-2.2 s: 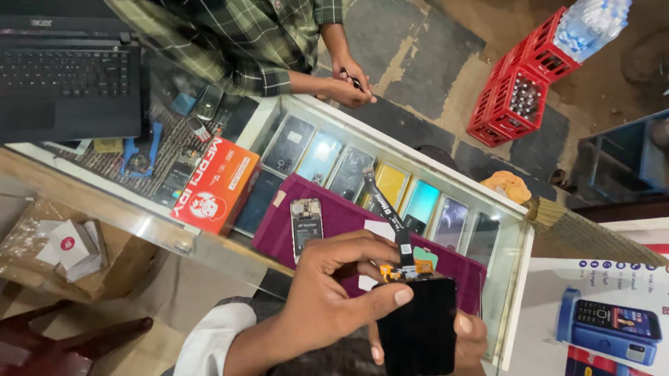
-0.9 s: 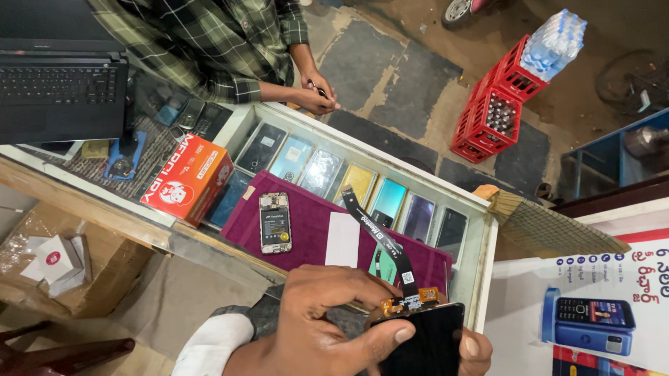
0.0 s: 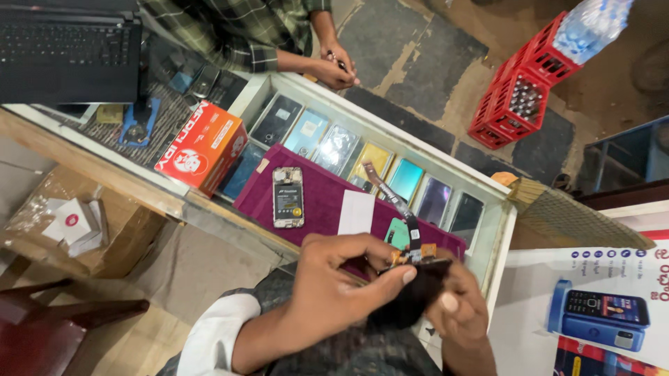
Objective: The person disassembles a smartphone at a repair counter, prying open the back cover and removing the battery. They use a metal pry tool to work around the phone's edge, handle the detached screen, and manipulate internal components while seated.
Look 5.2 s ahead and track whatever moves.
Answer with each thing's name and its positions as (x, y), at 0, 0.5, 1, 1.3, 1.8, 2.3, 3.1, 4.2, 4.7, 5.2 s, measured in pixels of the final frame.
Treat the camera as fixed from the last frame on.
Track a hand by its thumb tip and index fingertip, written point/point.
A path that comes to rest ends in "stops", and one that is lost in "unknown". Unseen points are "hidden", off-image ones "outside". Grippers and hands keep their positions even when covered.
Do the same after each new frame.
black replacement screen with flex cable: (410, 295) (398, 295) (419, 287) (445, 290) (441, 293) (473, 319) (466, 358) outside outside outside
opened smartphone with exposed battery: (287, 197) (287, 197) (286, 200) (288, 197) (289, 197) (352, 247) (381, 302) (429, 328) (431, 367) outside
left hand: (408, 271)/(397, 265) (395, 262)/(391, 253) (298, 205)/(281, 195) (305, 204)/(271, 186) (300, 192)/(281, 183) (353, 248)/(350, 209) (396, 280)/(397, 272) (429, 302)/(426, 296) (429, 330)/(429, 327) (389, 363)/outside
right hand: (453, 296)/(422, 255) (407, 262)/(400, 250) (434, 247)/(432, 236) (462, 249)/(460, 236) (459, 252)/(452, 242) (501, 274)/(482, 254) (492, 311)/(471, 295) (516, 366)/(495, 346) outside outside

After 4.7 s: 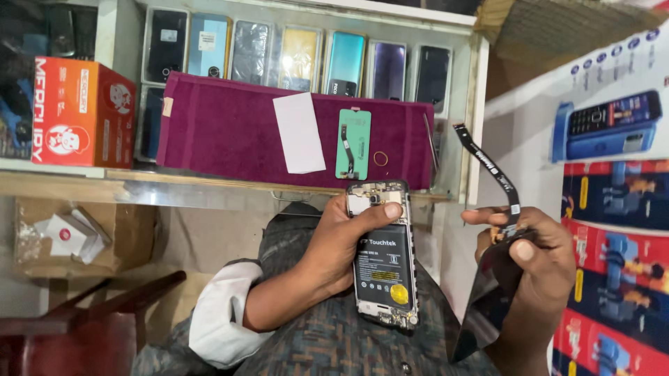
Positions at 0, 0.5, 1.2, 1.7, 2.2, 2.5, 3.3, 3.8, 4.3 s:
black replacement screen with flex cable: (489, 297) outside outside outside outside outside outside outside outside
opened smartphone with exposed battery: (382, 254) (336, 343) outside outside outside outside outside outside outside
left hand: (394, 211)/(395, 208) (362, 258)/(385, 297) (348, 331)/(360, 347) outside outside outside outside outside outside
right hand: (521, 241)/(500, 229) (489, 375)/(471, 347) outside outside outside outside outside outside outside

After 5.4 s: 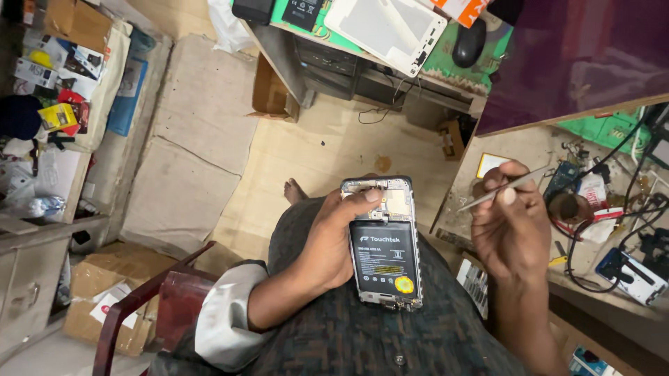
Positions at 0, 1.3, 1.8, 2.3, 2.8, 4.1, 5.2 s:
opened smartphone with exposed battery: (383, 243) (388, 251) (386, 260) (385, 263) (390, 261) (387, 265) (376, 264)
thin metal pry tool: (504, 188) (526, 216) (523, 213) (527, 215) (553, 242) (443, 175) (493, 201)
left hand: (372, 194)/(395, 194) (393, 225)/(398, 187) (399, 232)/(406, 198) (411, 260)/(408, 205) (416, 253)/(410, 206) (411, 254)/(397, 209) (400, 254)/(385, 207)
right hand: (508, 190)/(506, 172) (497, 211)/(532, 199) (502, 211)/(525, 199) (505, 216)/(525, 200) (520, 240)/(544, 218) (426, 202)/(417, 176) (449, 216)/(463, 189)

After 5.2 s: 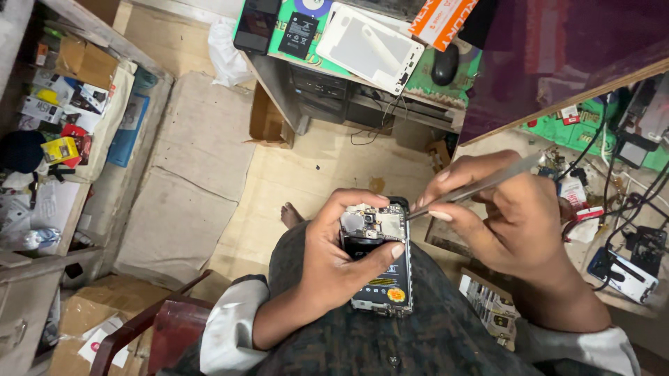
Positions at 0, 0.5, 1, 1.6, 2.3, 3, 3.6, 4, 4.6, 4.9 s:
thin metal pry tool: (477, 186) (494, 202) (515, 214) (504, 213) (489, 181) (447, 191) (444, 192) (446, 201) (434, 201) (430, 206)
left hand: (399, 246)/(383, 203) (398, 243)/(384, 201) (396, 234)/(385, 194) (394, 232)/(384, 195) (397, 233)/(374, 175) (388, 232)/(380, 181) (385, 223)/(392, 217) (393, 216)/(382, 223) (377, 214)/(367, 217) (372, 215)/(362, 220)
right hand: (440, 205)/(449, 178) (456, 213)/(472, 193) (484, 217)/(501, 206) (480, 217)/(495, 208) (467, 203)/(451, 196) (416, 214)/(422, 216) (412, 216)/(417, 214) (407, 224)/(416, 222) (396, 224)/(407, 223) (392, 226)/(402, 225)

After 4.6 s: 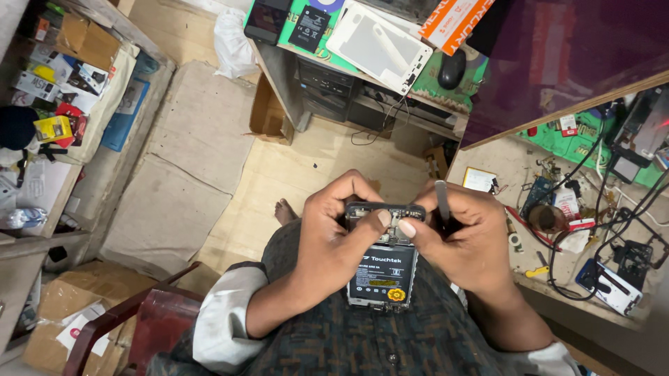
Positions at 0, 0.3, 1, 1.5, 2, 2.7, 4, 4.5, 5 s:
thin metal pry tool: (443, 205) (439, 209) (453, 190) (448, 190) (452, 194) (453, 194) (443, 222) (436, 219) (454, 209)
left hand: (386, 214)/(376, 216) (381, 215)/(370, 219) (378, 222)/(389, 217) (379, 218)/(391, 216) (393, 237)/(400, 216) (401, 236)/(403, 218) (386, 227)/(389, 211) (388, 231)/(389, 218) (386, 242)/(387, 228)
right hand: (404, 225)/(414, 224) (399, 227)/(410, 226) (414, 211)/(421, 217) (420, 213)/(422, 208) (418, 219)/(427, 222) (416, 220)/(429, 224) (406, 244)/(410, 227) (403, 245)/(405, 231) (420, 224)/(417, 219)

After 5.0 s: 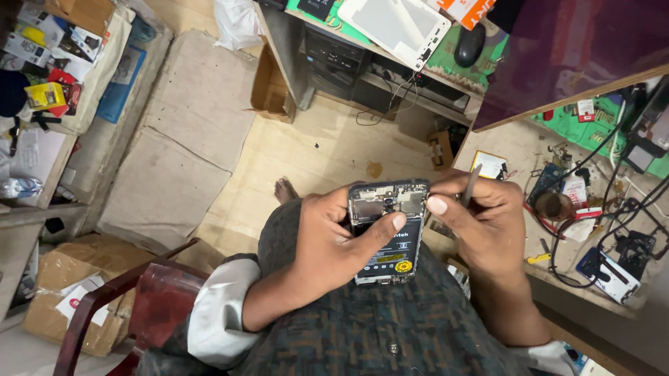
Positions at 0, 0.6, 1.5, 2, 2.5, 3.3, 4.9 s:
opened smartphone with exposed battery: (388, 232) (393, 237) (406, 235) (409, 234) (416, 231) (421, 230) (387, 216)
thin metal pry tool: (470, 188) (476, 198) (493, 201) (494, 208) (503, 215) (516, 214) hidden
left hand: (400, 217)/(400, 204) (405, 224)/(399, 210) (418, 222)/(413, 213) (421, 223)/(411, 214) (429, 225)/(421, 215) (436, 227)/(432, 215) (397, 197)/(395, 185)
right hand: (433, 201)/(430, 197) (438, 207)/(437, 202) (450, 207)/(448, 205) (451, 208)/(450, 203) (454, 210)/(458, 207) (458, 213)/(460, 211) unknown

